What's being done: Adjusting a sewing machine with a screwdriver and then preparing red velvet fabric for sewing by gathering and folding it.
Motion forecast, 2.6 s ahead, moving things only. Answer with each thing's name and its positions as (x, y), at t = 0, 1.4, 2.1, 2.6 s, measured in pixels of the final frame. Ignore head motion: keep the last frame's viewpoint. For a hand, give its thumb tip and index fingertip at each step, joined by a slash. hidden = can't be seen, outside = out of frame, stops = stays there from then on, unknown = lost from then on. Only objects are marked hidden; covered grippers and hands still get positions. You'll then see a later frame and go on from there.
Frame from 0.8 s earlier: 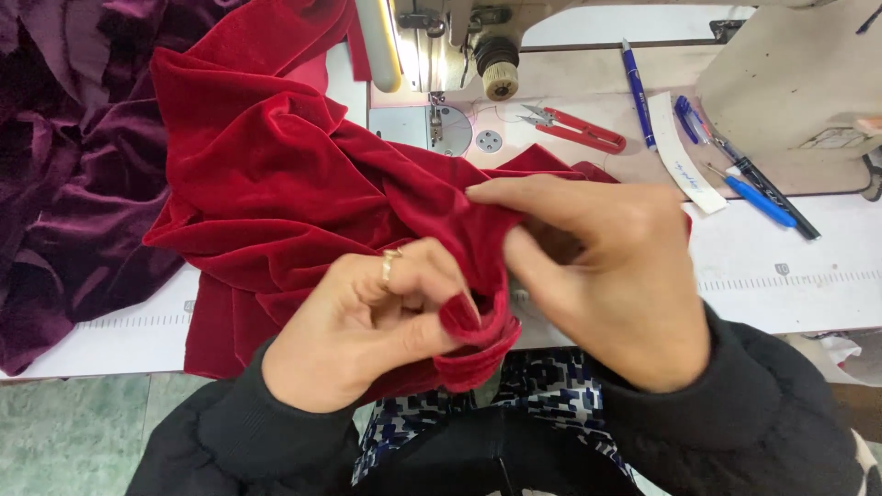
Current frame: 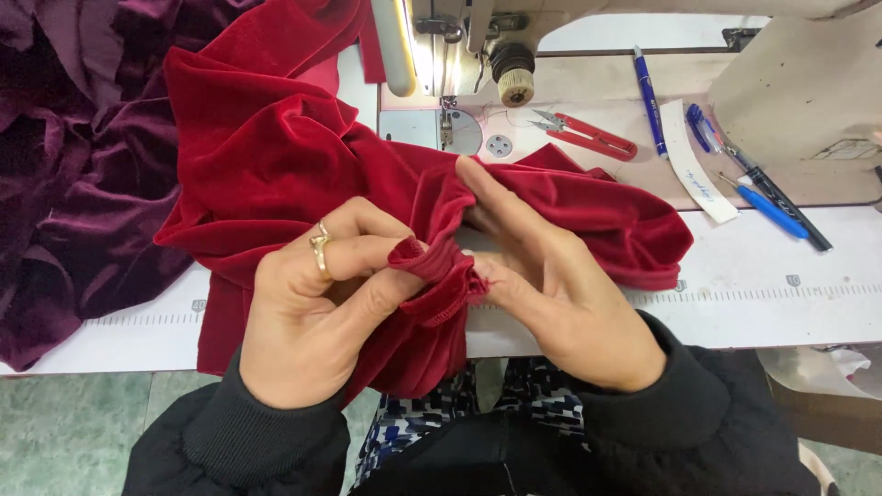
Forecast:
red velvet garment: (372, 214) (383, 213) (394, 224) (407, 264)
left hand: (421, 269)/(433, 252) (451, 268)/(461, 212) (421, 343)/(404, 248) (347, 352)/(347, 309)
right hand: (477, 265)/(467, 157) (459, 302)/(454, 192) (562, 295)/(554, 292) (499, 294)/(439, 215)

